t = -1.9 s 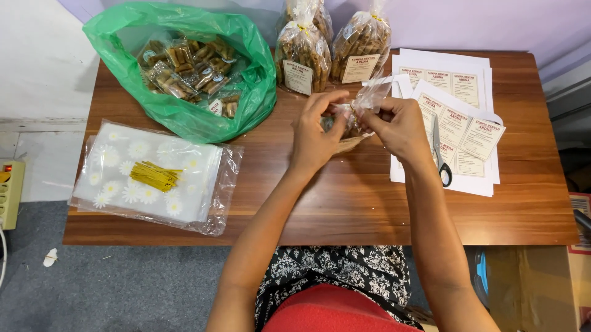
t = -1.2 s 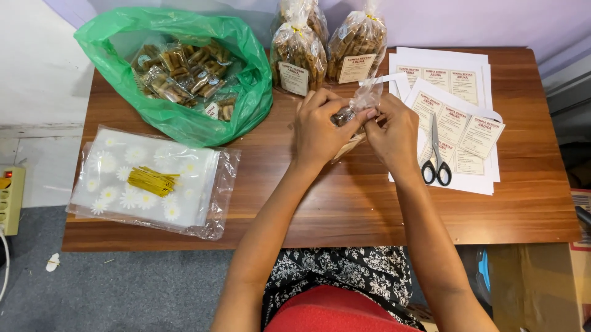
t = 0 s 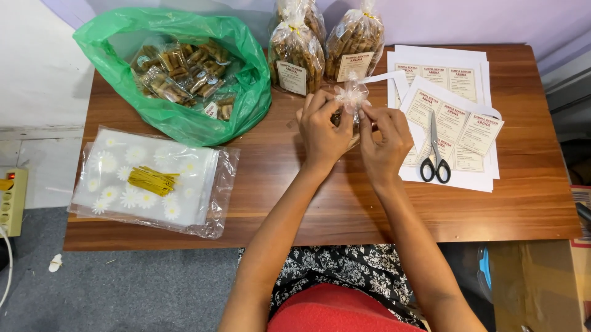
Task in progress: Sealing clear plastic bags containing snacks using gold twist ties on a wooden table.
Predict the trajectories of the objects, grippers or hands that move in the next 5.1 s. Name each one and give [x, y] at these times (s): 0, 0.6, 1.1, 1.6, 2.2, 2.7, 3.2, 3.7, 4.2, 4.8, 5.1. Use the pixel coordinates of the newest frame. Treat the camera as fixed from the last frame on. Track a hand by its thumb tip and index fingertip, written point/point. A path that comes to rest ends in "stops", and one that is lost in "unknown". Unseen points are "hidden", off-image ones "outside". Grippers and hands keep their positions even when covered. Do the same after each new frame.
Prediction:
left hand: [348, 109]/[343, 113] [358, 111]/[351, 116] [351, 112]/[341, 115] [349, 108]/[343, 114] [346, 102]/[343, 112] [338, 112]/[332, 109] [347, 119]/[332, 118] [344, 117]/[335, 116] [347, 124]/[335, 106] [350, 118]/[342, 110] [346, 118]/[348, 119]
right hand: [365, 109]/[363, 105] [359, 111]/[362, 106] [366, 110]/[363, 108] [359, 112]/[359, 108] [344, 115]/[350, 112] [350, 109]/[350, 111] [352, 111]/[352, 114] [351, 111]/[352, 113] [351, 108]/[351, 112] stops

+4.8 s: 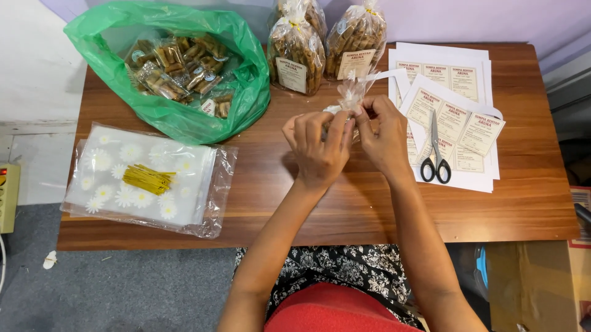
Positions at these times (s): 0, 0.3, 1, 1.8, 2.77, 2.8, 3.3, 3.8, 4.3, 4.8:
gold twist tie: hidden [351, 112] [350, 110] [348, 109] [356, 112] [356, 112] [351, 109] [362, 108] [356, 111] [352, 114]
left hand: [353, 119]/[345, 111] [349, 119]/[351, 120] [343, 115]/[338, 120] [348, 112]/[341, 114] [348, 110]/[342, 106] [349, 109]/[343, 105] [348, 106]/[343, 104] [355, 112]/[349, 107] [349, 111]/[343, 109] [352, 130]/[348, 120]
right hand: [355, 107]/[357, 112] [356, 106]/[356, 111] [353, 113]/[355, 116] [356, 108]/[358, 110] [367, 105]/[365, 105] [370, 105]/[370, 100] [364, 103]/[363, 110] [357, 111]/[358, 115] [360, 104]/[355, 113] [361, 109]/[360, 109]

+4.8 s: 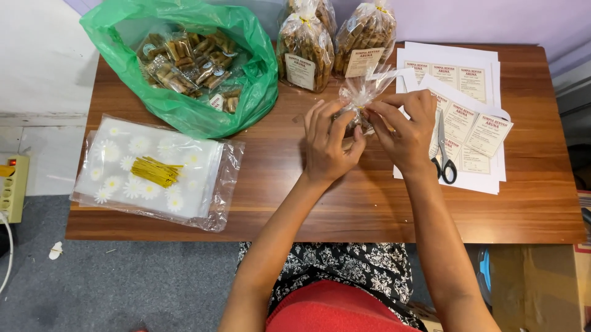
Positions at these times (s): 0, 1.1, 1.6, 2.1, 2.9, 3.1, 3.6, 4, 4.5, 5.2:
gold twist tie: [359, 109] [356, 108] [356, 100] [355, 92] [359, 99] [359, 99] [359, 97] hidden hidden [362, 100]
left hand: [359, 125]/[354, 115] [353, 109]/[346, 110] [354, 120]/[348, 92] [355, 113]/[346, 91] [359, 119]/[347, 98] [356, 119]/[342, 97] [361, 117]/[349, 96] [355, 118]/[348, 99] [354, 137]/[348, 97] [357, 137]/[339, 87]
right hand: [368, 104]/[367, 104] [362, 111]/[362, 111] [365, 100]/[366, 101] [362, 90]/[362, 93] [362, 98]/[362, 104] [367, 99]/[369, 95] [366, 95]/[364, 93] [363, 101]/[363, 106] [380, 77]/[379, 74] [377, 108]/[379, 100]

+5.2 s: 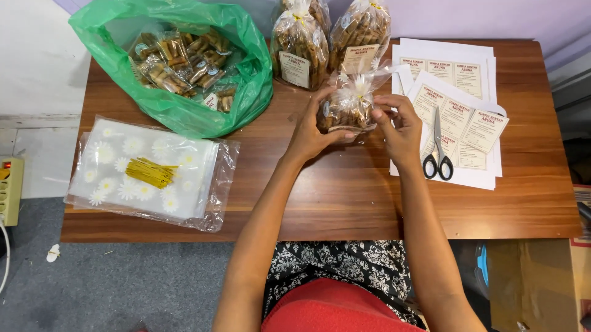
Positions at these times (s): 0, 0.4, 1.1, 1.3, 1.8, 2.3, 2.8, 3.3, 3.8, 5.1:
clear snack bag with label: [348, 113] [353, 114] [350, 117] [354, 116] [361, 120] [368, 115] [380, 111] [377, 112] [375, 112] [353, 116]
gold twist tie: [358, 100] [363, 100] [362, 105] [366, 107] [379, 107] hidden hidden hidden hidden hidden
left hand: [354, 137]/[334, 87] [351, 139]/[339, 92] [346, 136]/[335, 90] [357, 129]/[344, 95] [360, 134]/[348, 106] [358, 146]/[364, 129] [370, 117]/[364, 101] [358, 107]/[356, 103] [354, 103]/[352, 104] [350, 124]/[344, 91]
right hand: [373, 107]/[375, 100] [390, 102]/[385, 104] [394, 92]/[384, 95] [388, 110]/[373, 91] [407, 97]/[377, 97] [367, 131]/[380, 95] [379, 118]/[408, 110] [401, 112]/[404, 101] [396, 106]/[400, 99] [374, 118]/[379, 98]

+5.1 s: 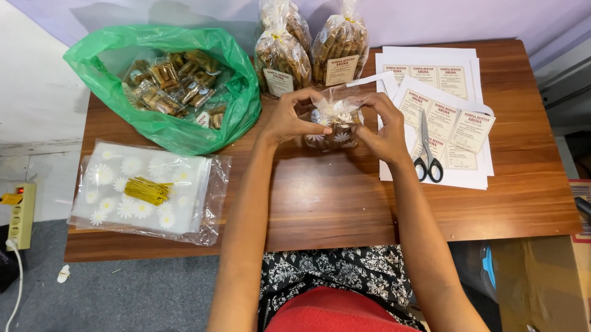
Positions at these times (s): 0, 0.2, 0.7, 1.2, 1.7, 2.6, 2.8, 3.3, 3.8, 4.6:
clear snack bag with label: [332, 123] [330, 124] [333, 124] [347, 117] [340, 115] [328, 130] [327, 130] [321, 131] [324, 134] [329, 136]
gold twist tie: hidden hidden hidden hidden [348, 95] [330, 92] [329, 92] [323, 94] [329, 99] [330, 106]
left hand: [330, 131]/[322, 100] [327, 134]/[319, 100] [327, 142]/[321, 110] [336, 141]/[324, 106] [327, 135]/[317, 94] [327, 131]/[315, 100] [324, 133]/[310, 100] [320, 131]/[308, 101] [324, 135]/[309, 102] [331, 137]/[323, 107]
right hand: [353, 124]/[355, 104] [349, 124]/[352, 102] [351, 126]/[352, 103] [361, 108]/[345, 98] [373, 94]/[363, 83] [341, 128]/[340, 95] [342, 125]/[340, 99] [336, 120]/[336, 101] [332, 116]/[335, 101] [348, 119]/[337, 102]

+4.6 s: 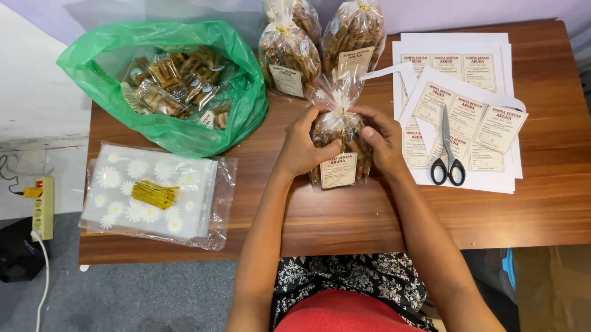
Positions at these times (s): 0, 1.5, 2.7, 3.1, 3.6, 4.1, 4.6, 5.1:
right hand: [362, 126]/[350, 106] [376, 131]/[353, 110] [348, 114]/[350, 116] [352, 110]/[360, 119] [354, 114]/[344, 124] [348, 111]/[350, 124] [350, 113]/[361, 118] [353, 118]/[355, 119]

